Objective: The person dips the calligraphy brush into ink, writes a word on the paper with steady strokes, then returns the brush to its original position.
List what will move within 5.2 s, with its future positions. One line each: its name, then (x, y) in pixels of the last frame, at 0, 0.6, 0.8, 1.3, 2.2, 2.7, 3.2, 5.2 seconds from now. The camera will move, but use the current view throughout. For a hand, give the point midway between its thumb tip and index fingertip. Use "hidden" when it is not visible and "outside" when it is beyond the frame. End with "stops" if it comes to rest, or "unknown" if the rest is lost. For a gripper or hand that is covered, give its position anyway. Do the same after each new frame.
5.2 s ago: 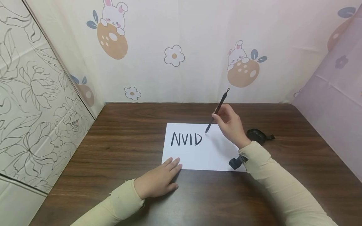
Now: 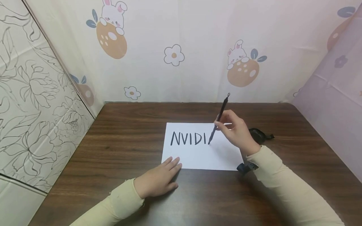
black calligraphy brush: (219, 118) (227, 110) (228, 110) (228, 112) (232, 116) (233, 118) (236, 112) (238, 113)
right hand: (222, 121) (230, 112) (231, 112) (231, 115) (234, 120) (236, 123) (238, 117) (240, 115)

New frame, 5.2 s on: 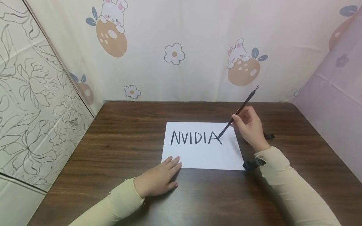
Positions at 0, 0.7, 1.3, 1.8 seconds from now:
black calligraphy brush: (238, 112) (240, 111) (255, 98) (277, 83)
right hand: (241, 115) (243, 114) (258, 101) (280, 88)

